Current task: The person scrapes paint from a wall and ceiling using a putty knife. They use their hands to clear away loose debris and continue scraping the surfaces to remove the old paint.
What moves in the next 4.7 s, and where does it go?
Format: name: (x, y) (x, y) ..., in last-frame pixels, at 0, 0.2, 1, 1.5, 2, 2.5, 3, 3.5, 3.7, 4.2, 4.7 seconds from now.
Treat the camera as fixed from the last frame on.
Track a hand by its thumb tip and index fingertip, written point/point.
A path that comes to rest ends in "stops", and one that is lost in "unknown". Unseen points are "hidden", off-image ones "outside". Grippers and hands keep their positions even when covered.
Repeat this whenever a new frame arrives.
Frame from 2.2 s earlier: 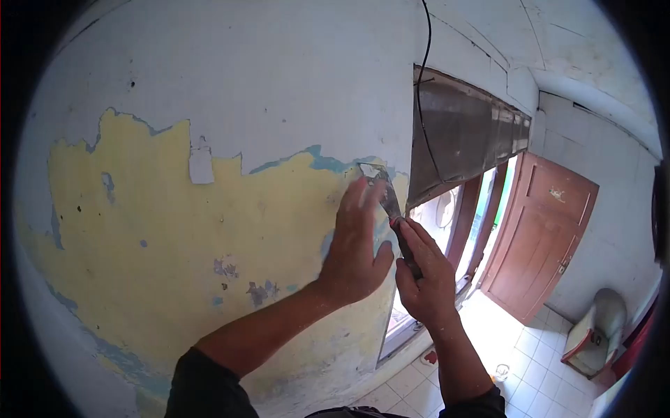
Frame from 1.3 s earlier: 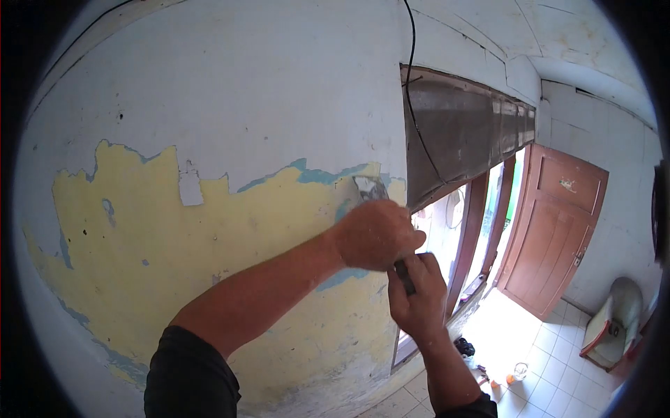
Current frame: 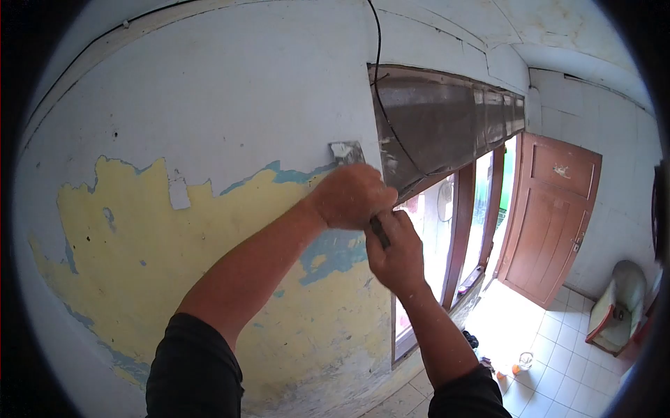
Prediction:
metal putty knife with dark handle: (351, 160) (358, 173) (360, 175) (358, 145) (379, 203) (368, 173) (378, 193) (369, 166) (380, 192) (387, 194) (379, 175)
left hand: (381, 210)/(376, 201) (391, 223)/(387, 215) (388, 226)/(382, 217) (392, 205)/(387, 195) (405, 254)/(401, 247) (398, 223)/(393, 216) (409, 244)/(404, 237) (406, 213)/(401, 207) (416, 239)/(411, 235) (417, 233)/(414, 228) (414, 216)/(409, 211)
right hand: (374, 233)/(376, 218) (386, 245)/(389, 229) (383, 251)/(386, 232) (384, 216)/(386, 201) (400, 274)/(403, 259) (392, 242)/(394, 231) (404, 263)/(404, 246) (402, 232)/(403, 220) (410, 251)/(410, 238) (417, 256)/(416, 241) (413, 237)/(412, 222)

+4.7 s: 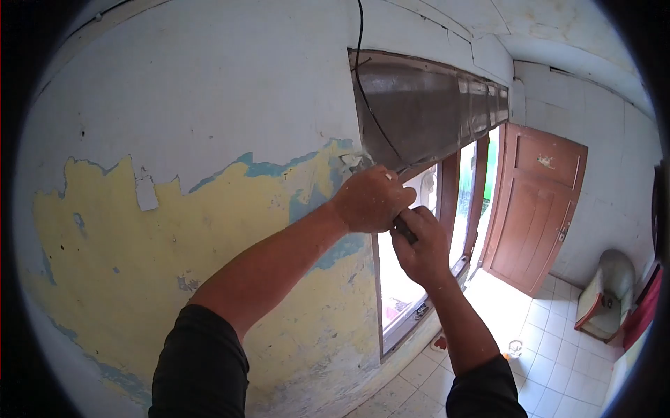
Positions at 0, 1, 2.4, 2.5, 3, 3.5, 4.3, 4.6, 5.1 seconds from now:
metal putty knife with dark handle: (360, 165) (357, 153) (319, 192) (312, 164) (320, 175) (312, 148) (328, 167) (328, 161) (313, 113)
left hand: (398, 208)/(394, 203) (399, 196)/(395, 192) (360, 239)/(355, 239) (349, 215)/(343, 214) (365, 226)/(361, 223) (358, 197)/(355, 195) (376, 217)/(372, 214) (372, 208)/(367, 208) (357, 163)/(353, 156)
right hand: (399, 231)/(397, 216) (397, 221)/(397, 206) (345, 270)/(346, 253) (337, 247)/(339, 231) (351, 249)/(354, 233) (345, 222)/(347, 209) (361, 242)/(365, 231) (359, 239)/(362, 225) (343, 184)/(348, 173)

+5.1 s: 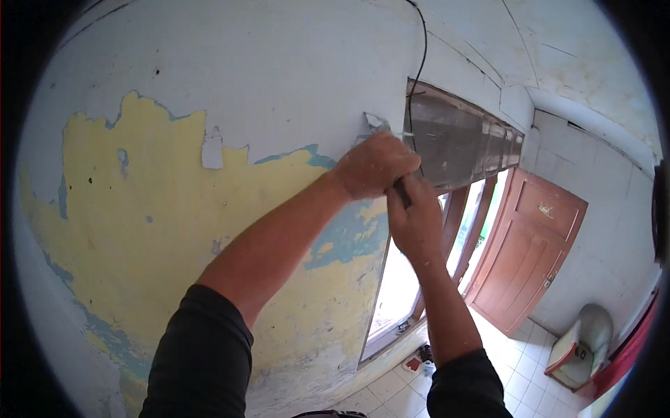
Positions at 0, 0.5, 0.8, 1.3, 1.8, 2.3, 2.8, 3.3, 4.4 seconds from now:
metal putty knife with dark handle: (380, 127) (384, 180) (386, 182) (388, 148) (420, 56) (354, 65) (322, 106) (316, 128) (375, 155)
left hand: (403, 176)/(403, 171) (408, 226)/(407, 224) (407, 229)/(405, 228) (403, 195)/(403, 191) (427, 70)/(419, 65) (361, 103)/(354, 80) (328, 64)/(336, 43) (320, 74)/(329, 41) (343, 120)/(379, 98)
right hand: (392, 190)/(397, 182) (398, 245)/(402, 234) (399, 247)/(403, 240) (393, 212)/(398, 197) (426, 27)/(421, 25) outside/(382, 22) (343, 68)/(349, 76) (357, 128)/(364, 148) (312, 220)/(340, 213)

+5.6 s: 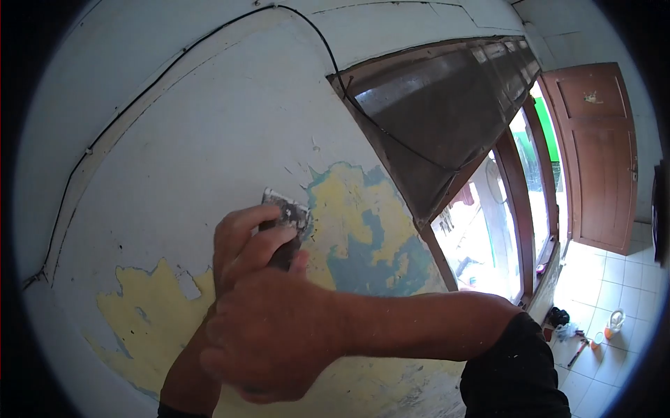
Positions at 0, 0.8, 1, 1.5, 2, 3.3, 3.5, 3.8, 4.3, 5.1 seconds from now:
metal putty knife with dark handle: (287, 232) (309, 229) (298, 236) (309, 215) (307, 216) (327, 194) (329, 204) (338, 204) (343, 224) (336, 223)
left hand: (300, 239)/(296, 218) (318, 244)/(312, 223) (310, 248)/(306, 227) (326, 235)/(312, 213) (323, 238)/(310, 216) (349, 221)/(331, 199) (349, 217)/(332, 195) (358, 214)/(343, 189) (344, 229)/(330, 214) (356, 209)/(370, 226)
right hand: (248, 338)/(250, 324) (263, 346)/(270, 330) (265, 349)/(269, 333) (255, 329)/(263, 314) (252, 331)/(261, 321) (288, 304)/(295, 298) (298, 309)/(303, 302) (339, 296)/(323, 261) (392, 301)/(374, 244) (374, 288)/(362, 242)

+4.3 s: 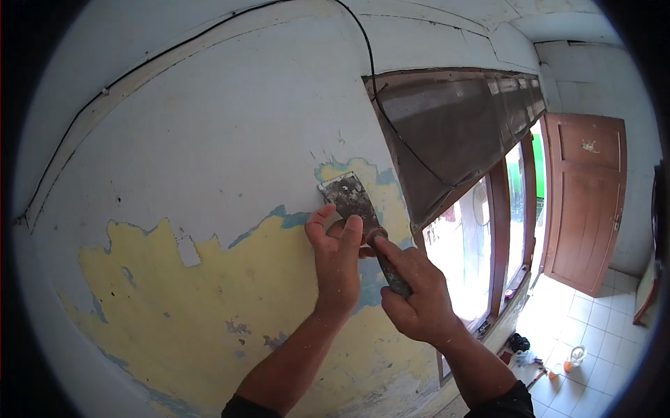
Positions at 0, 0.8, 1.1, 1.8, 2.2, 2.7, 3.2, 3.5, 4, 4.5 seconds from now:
metal putty knife with dark handle: (361, 214) (352, 213) (356, 212) (343, 199) (337, 171) (356, 176) (346, 164) (334, 196) (329, 209) (338, 231)
left hand: (364, 219)/(347, 203) (371, 203)/(381, 221) (378, 205)/(390, 224) (371, 196)/(379, 188) (364, 177)/(372, 171) (383, 180)/(391, 170) (373, 164)/(383, 170) (363, 186)/(375, 188) (354, 215)/(370, 211) (365, 234)/(378, 228)
right hand: (394, 290)/(387, 236) (380, 276)/(378, 233) (390, 280)/(385, 236) (382, 269)/(377, 224) (375, 248)/(372, 205) (393, 248)/(391, 206) (388, 240)/(384, 200) (375, 259)/(369, 222) (359, 291)/(355, 251) (370, 309)/(365, 269)

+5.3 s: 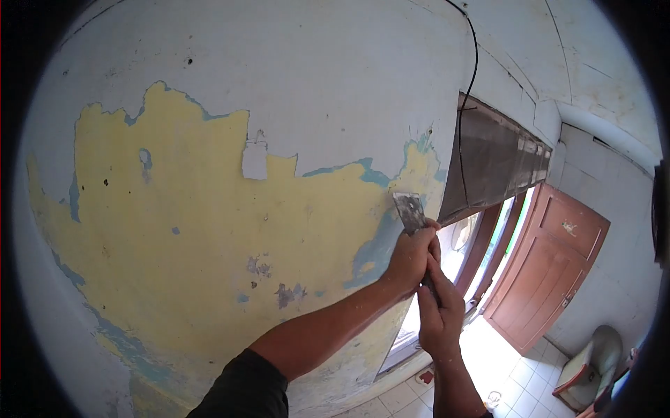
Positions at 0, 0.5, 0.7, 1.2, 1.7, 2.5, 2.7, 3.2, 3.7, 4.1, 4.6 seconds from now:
metal putty knife with dark handle: (414, 219) (416, 201) (415, 215) (427, 168) (425, 206) (421, 168) (417, 183) (383, 199) (388, 218) (392, 188) (407, 176)
left hand: (432, 218)/(437, 218) (436, 212)/(441, 211) (432, 215)/(437, 216) (443, 185)/(450, 190) (443, 208)/(449, 207) (442, 184)/(448, 185) (436, 191)/(444, 196) (400, 206)/(408, 229) (409, 213)/(417, 224) (415, 195)/(422, 196) (424, 189)/(431, 193)
right hand: (423, 277)/(429, 246) (433, 271)/(435, 241) (428, 275)/(432, 241) (436, 244)/(440, 211) (437, 268)/(442, 234) (436, 240)/(441, 205) (434, 256)/(437, 223) (402, 282)/(404, 246) (414, 282)/(415, 246) (418, 264)/(416, 229) (434, 255)/(431, 219)

